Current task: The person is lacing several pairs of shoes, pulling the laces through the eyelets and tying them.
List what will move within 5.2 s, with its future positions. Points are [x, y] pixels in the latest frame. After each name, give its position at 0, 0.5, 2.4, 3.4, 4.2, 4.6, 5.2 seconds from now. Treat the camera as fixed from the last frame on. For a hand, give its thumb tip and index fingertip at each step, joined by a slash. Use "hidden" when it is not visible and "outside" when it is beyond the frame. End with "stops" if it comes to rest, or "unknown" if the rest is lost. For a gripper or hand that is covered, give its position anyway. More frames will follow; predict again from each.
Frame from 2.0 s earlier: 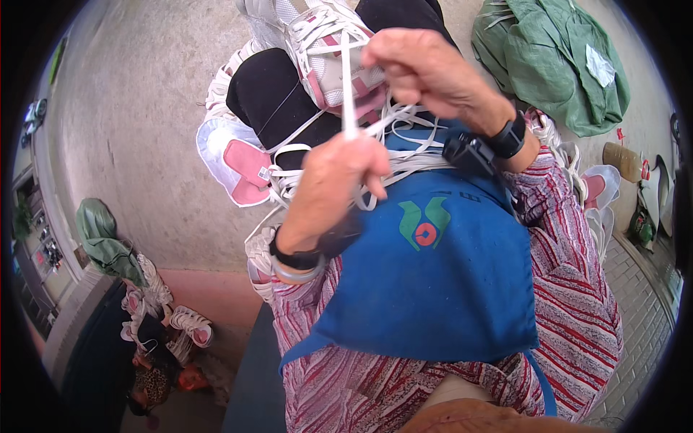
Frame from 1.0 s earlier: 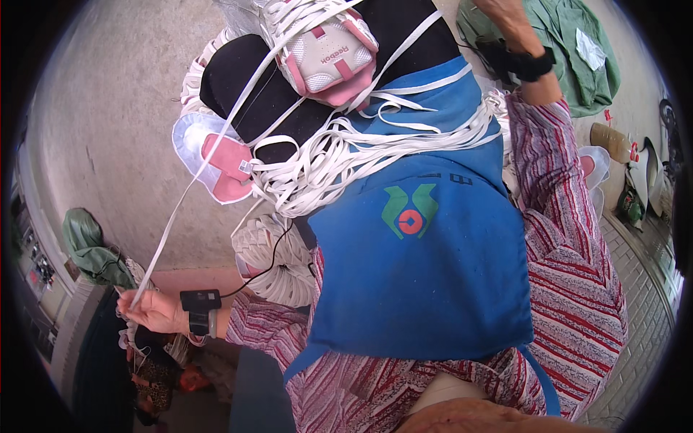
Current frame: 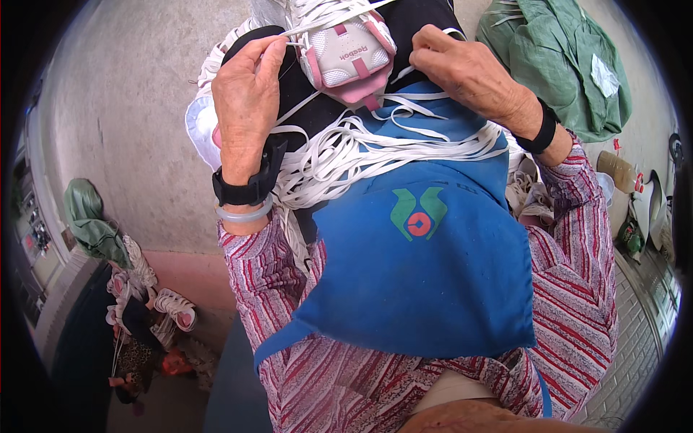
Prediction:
white shoelace: [325, 22] [333, 17] [312, 19] [315, 18] [325, 14] [310, 16] [312, 17]
left hand: [280, 42]/[279, 39] [282, 34]/[286, 40] [303, 52]/[305, 37] [335, 57]/[337, 49] [322, 46]/[317, 42] [306, 48]/[300, 49] [306, 47]/[299, 42]
right hand: [426, 66]/[417, 59] [406, 22]/[405, 15] [357, 7]/[362, 2] [372, 31]/[372, 17] [369, 108]/[365, 104] [354, 38]/[348, 28] [349, 39]/[352, 28]

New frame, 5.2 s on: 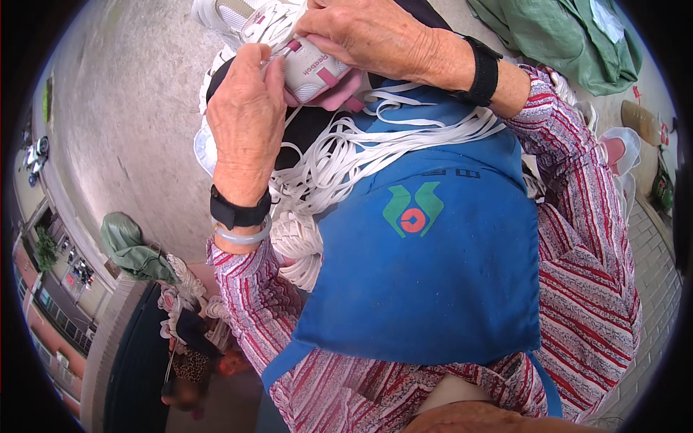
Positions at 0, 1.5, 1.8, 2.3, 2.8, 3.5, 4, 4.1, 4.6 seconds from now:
white and pink sneaker: [305, 56] [309, 63] [290, 65] [302, 54] [300, 56] [298, 50] [290, 51] [288, 52] [292, 62]
left hand: [282, 63]/[274, 60] [310, 53]/[303, 36] [425, 81]/[428, 67] [372, 88]/[382, 68] [318, 86]/[335, 91] [316, 73]/[339, 64] [305, 65]/[339, 54] [307, 65]/[339, 56] [325, 70]/[344, 60]
right hand: [322, 42]/[322, 30] [341, 46]/[343, 32] [331, 4]/[333, 9] [332, 3]/[311, 7] [331, 20]/[326, 14] [318, 28]/[330, 20] [311, 32]/[308, 25] [313, 33]/[310, 26] [307, 38]/[309, 29]

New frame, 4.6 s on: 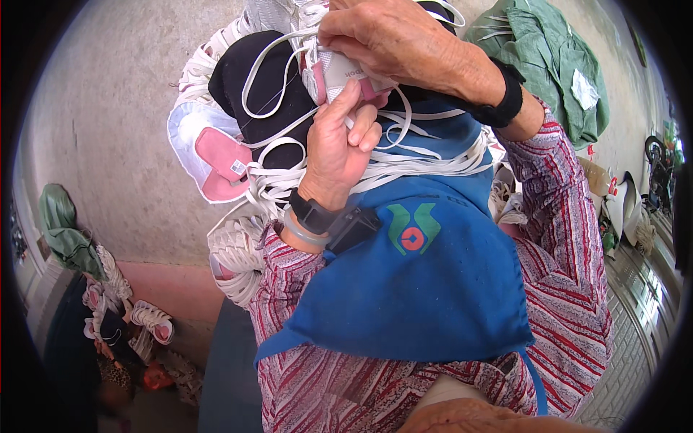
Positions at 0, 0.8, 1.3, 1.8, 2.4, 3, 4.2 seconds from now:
white and pink sneaker: [334, 63] [374, 53] [348, 51] [349, 51] [349, 51] [339, 56] [341, 61]
white shoelace: [303, 32] [320, 58] [304, 60] [315, 53] [351, 46] [320, 34] [326, 39]
left hand: [340, 82]/[363, 78] [159, 395]/[184, 381] [145, 397]/[165, 401] [108, 337]/[117, 336] [104, 333]/[106, 332] [300, 62]/[287, 46] [294, 55]/[282, 50]
right hand: [340, 46]/[345, 38] [339, 222]/[312, 185] [352, 112]/[336, 94] [348, 110]/[349, 103] [566, 42]/[556, 43] [359, 42]/[362, 29] [383, 46]/[380, 30]

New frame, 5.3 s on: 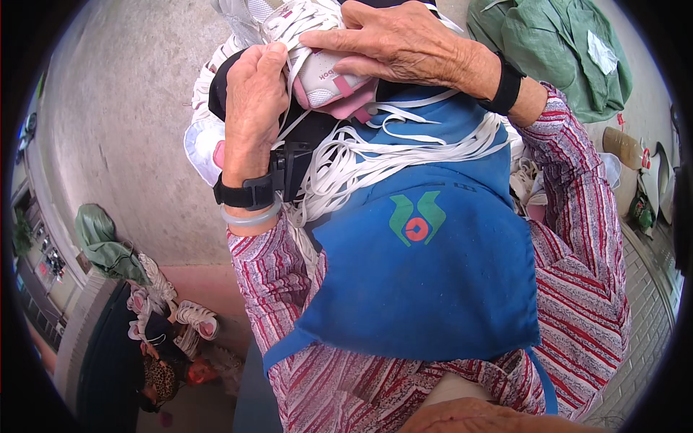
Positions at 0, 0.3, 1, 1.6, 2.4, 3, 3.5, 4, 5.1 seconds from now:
left hand: [277, 44]/[292, 56] [281, 47]/[292, 60] [300, 73]/[283, 71] [282, 82]/[275, 93] [274, 96]/[273, 89] [273, 63]/[273, 65] [271, 63]/[274, 67] [272, 67]/[277, 71] [281, 76]/[277, 59]
right hand: [344, 71]/[308, 40] [355, 53]/[336, 31] [347, 36]/[343, 19] [367, 43]/[364, 32] [428, 52]/[418, 40] [415, 37]/[408, 26] [392, 34]/[384, 20] [363, 28]/[371, 25] [354, 24]/[360, 18]

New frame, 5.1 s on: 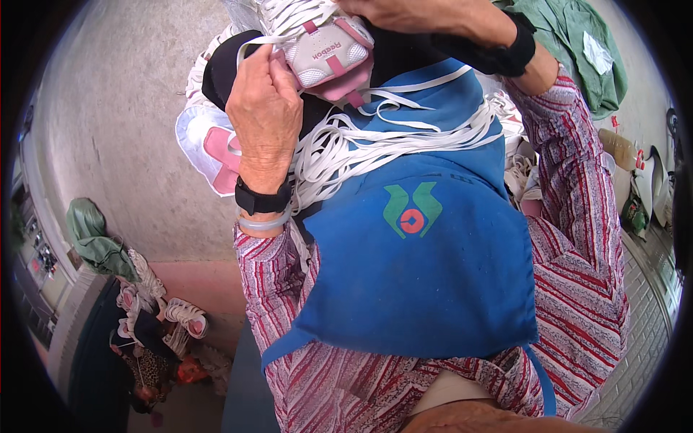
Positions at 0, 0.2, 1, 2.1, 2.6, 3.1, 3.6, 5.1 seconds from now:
white and pink sneaker: [322, 45] [321, 42] [329, 29] [323, 19] [323, 20] [306, 14] [303, 13] [322, 41]
white shoelace: [292, 24] [296, 19] [297, 19] [290, 15] [292, 16] [285, 14] [286, 11] [310, 24]
left hand: [276, 59]/[272, 42] [285, 59]/[284, 44] [337, 41]/[334, 32] [332, 23]/[328, 11] [342, 19]/[329, 6] [346, 17]/[336, 10] [342, 16]/[333, 15] [317, 139]/[298, 111]
right hand: [352, 9]/[357, 5] [355, 12]/[364, 9] [353, 7]/[363, 6] [348, 33]/[353, 17] [355, 32]/[357, 18] [356, 26]/[357, 13] [349, 19]/[353, 6] [352, 26]/[352, 17]

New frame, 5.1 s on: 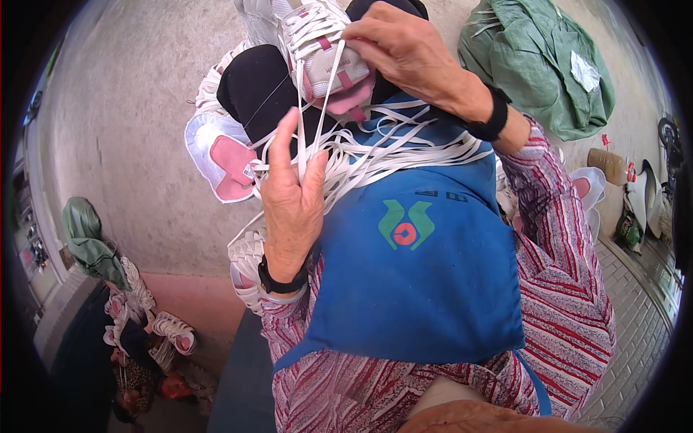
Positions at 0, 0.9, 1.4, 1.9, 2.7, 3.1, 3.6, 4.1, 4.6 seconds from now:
white shoelace: [323, 43] [336, 65] [321, 51] [319, 60] [325, 50] [327, 49] [320, 48] [310, 42] [313, 42]
left hand: [322, 149]/[306, 123] [403, 175]/[402, 195] [125, 282]/[127, 282] [155, 205]/[152, 179] [281, 73]/[280, 73] [286, 64]/[288, 63] [290, 72]/[280, 70] [301, 84]/[283, 64] [298, 73]/[299, 60]
right hand: [359, 47]/[360, 39] [364, 76]/[353, 90] [412, 13]/[409, 19] [434, 28]/[426, 19] [411, 73]/[398, 60] [392, 50]/[392, 43] [374, 43]/[378, 41] [365, 36]/[372, 31] [360, 60]/[371, 47]

